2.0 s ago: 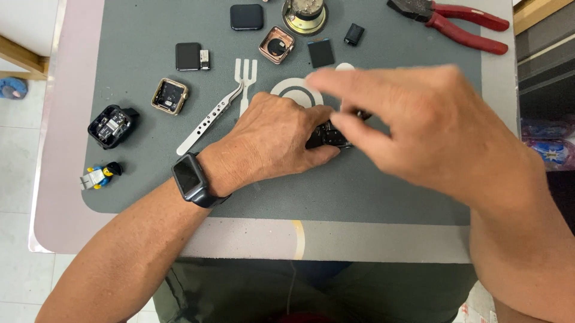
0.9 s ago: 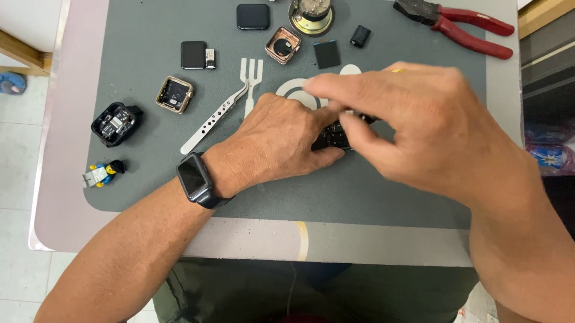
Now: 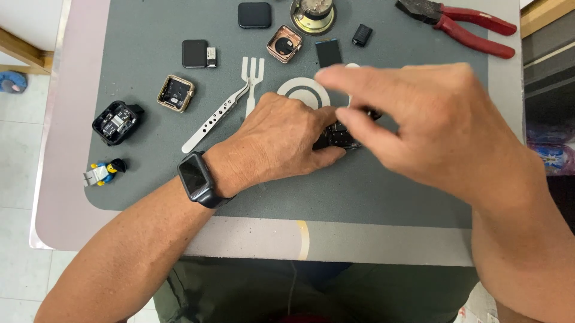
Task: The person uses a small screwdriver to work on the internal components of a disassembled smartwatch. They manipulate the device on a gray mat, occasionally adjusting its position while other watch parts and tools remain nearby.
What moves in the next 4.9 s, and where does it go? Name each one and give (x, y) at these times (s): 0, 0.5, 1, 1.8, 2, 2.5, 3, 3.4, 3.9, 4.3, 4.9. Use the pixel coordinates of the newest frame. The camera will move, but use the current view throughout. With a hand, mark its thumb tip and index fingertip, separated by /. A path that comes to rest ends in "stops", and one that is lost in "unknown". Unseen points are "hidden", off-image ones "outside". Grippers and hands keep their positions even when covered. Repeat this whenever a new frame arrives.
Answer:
small black screwdriver: (373, 114) (368, 116) (369, 117) (365, 104) (361, 114) (365, 113) (362, 116) (360, 122) (367, 111) (360, 121) (363, 120)
right hand: (353, 101)/(329, 84) (360, 111)/(314, 83) (356, 100)/(317, 90) (345, 93)/(332, 68) (373, 109)/(322, 86) (359, 101)/(331, 89) (366, 108)/(323, 96) (354, 110)/(312, 100) (357, 101)/(327, 86) (361, 112)/(317, 97) (361, 117)/(321, 98)

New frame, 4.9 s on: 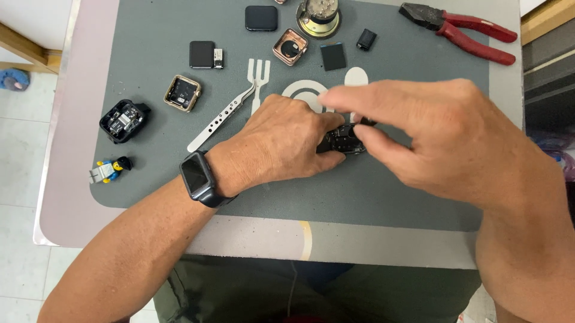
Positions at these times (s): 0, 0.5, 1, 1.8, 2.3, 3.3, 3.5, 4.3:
small black screwdriver: (368, 122) (377, 109) (369, 118) (377, 113) (361, 128) (369, 119) stops
left hand: (337, 153)/(320, 136) (338, 155)/(327, 132) (337, 154)/(337, 126) (337, 155)/(332, 127) (336, 155)/(333, 132) (338, 154)/(324, 133) (337, 155)/(325, 135) (337, 156)/(327, 130)
right hand: (366, 119)/(328, 100) (363, 98)/(342, 87) (360, 111)/(332, 101) (358, 101)/(345, 88) (363, 124)/(317, 106) (354, 110)/(334, 98) (368, 110)/(328, 98) (358, 99)/(341, 98)

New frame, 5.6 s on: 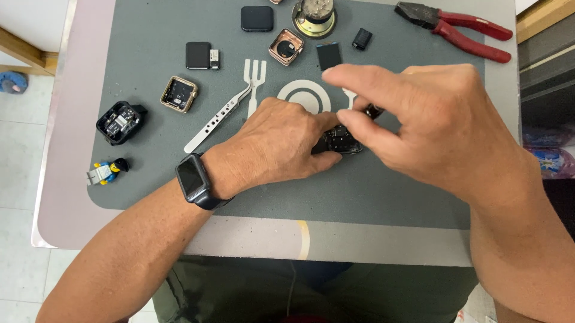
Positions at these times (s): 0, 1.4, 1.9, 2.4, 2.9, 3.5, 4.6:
small black screwdriver: (373, 111) (366, 122) (368, 122) (365, 118) (368, 123) (364, 121) (375, 115)
right hand: (356, 102)/(337, 79) (362, 116)/(326, 97) (349, 104)/(330, 100) (363, 107)/(323, 85) (348, 105)/(337, 100) (361, 111)/(318, 94) (356, 105)/(335, 85)

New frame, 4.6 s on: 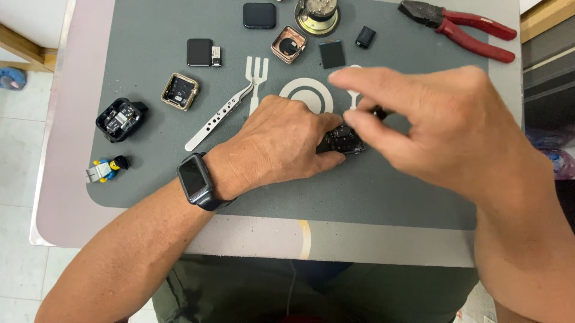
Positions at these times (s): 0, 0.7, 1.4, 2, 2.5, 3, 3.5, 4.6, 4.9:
small black screwdriver: (379, 113) (382, 112) (378, 115) (379, 119) (369, 121) (369, 123) (378, 115) stops
right hand: (360, 103)/(340, 83) (367, 99)/(345, 85) (368, 100)/(336, 88) (355, 99)/(342, 92) (366, 107)/(326, 97) (354, 107)/(328, 99) (364, 95)/(337, 90) (361, 99)/(328, 84) (362, 93)/(340, 89)

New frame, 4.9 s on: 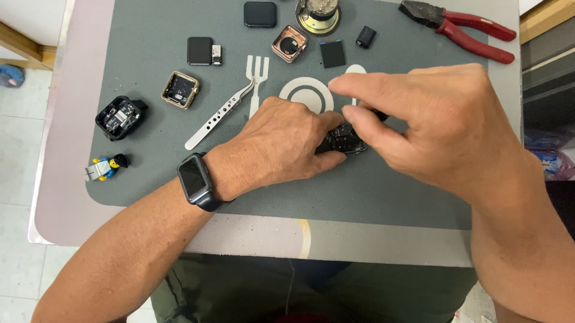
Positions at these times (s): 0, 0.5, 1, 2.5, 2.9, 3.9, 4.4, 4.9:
small black screwdriver: (380, 115) (362, 130) (376, 122) hidden (474, 145) (366, 131) (371, 129) (381, 123)
opened black smartwatch body: (345, 138) (341, 140) (341, 140) hidden (442, 156) (339, 145) (342, 146) (345, 147)
left hand: (341, 156)/(329, 127) (338, 153)/(329, 131) (339, 157)/(326, 129) (470, 175)/(462, 154) (435, 166)/(415, 145) (330, 157)/(317, 141) (333, 159)/(317, 135) (341, 162)/(314, 138)
right hand: (363, 93)/(341, 88) (363, 119)/(311, 104) (358, 98)/(335, 95) unknown

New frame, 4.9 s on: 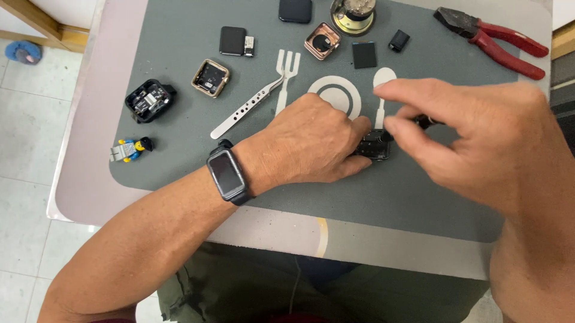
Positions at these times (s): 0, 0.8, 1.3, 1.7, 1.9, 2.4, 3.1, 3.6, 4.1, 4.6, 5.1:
small black screwdriver: (422, 121) (408, 133) (421, 128) (407, 133) (417, 132) (405, 134) (398, 137) (415, 127) (400, 132) (417, 127) (421, 122)
right hand: (407, 103)/(387, 91) (408, 128)/(362, 108) (397, 107)/(385, 104) (405, 115)/(372, 109) (396, 106)/(382, 106) (404, 127)/(363, 107) (398, 127)/(360, 115) (383, 115)/(382, 104) (409, 124)/(357, 107) (403, 107)/(375, 104) (400, 108)/(383, 94)

